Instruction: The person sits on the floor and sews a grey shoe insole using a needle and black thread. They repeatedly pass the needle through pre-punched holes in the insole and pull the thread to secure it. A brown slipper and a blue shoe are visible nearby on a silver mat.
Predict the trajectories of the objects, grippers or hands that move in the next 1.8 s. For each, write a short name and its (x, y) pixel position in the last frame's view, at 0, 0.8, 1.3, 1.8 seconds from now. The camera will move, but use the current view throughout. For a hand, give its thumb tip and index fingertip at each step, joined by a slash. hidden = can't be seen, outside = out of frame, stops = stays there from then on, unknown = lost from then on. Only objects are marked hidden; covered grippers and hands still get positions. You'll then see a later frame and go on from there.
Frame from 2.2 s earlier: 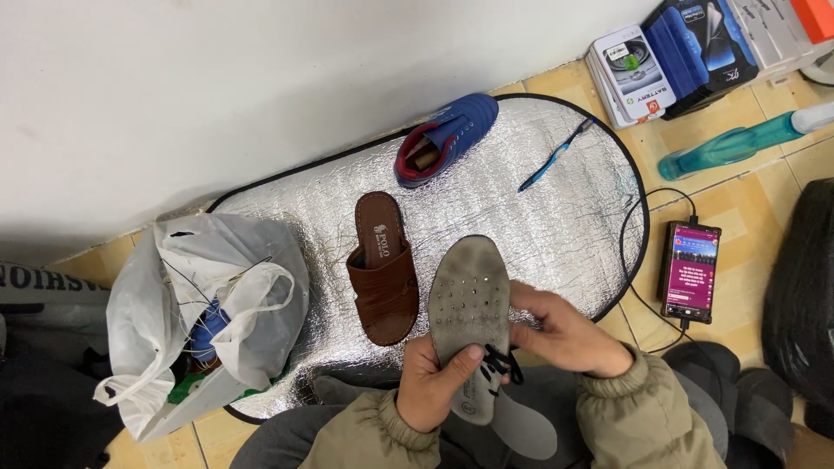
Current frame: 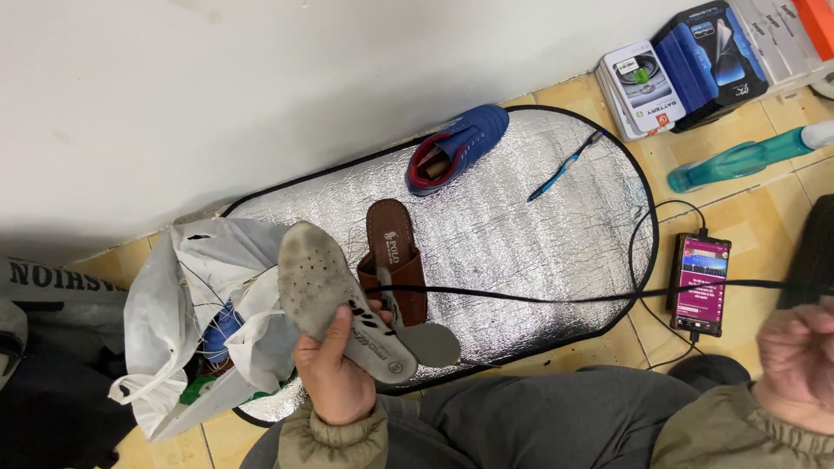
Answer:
grey shoe insoles: (341, 307) (448, 322) (448, 328) (449, 331)
thick black thread: (573, 298) (475, 361) stops
left hand: (342, 314)/(344, 291) (459, 342)/(460, 337) stops
right hand: outside (486, 339)/(482, 343) (500, 348)/(483, 342) (504, 348)/(489, 343)

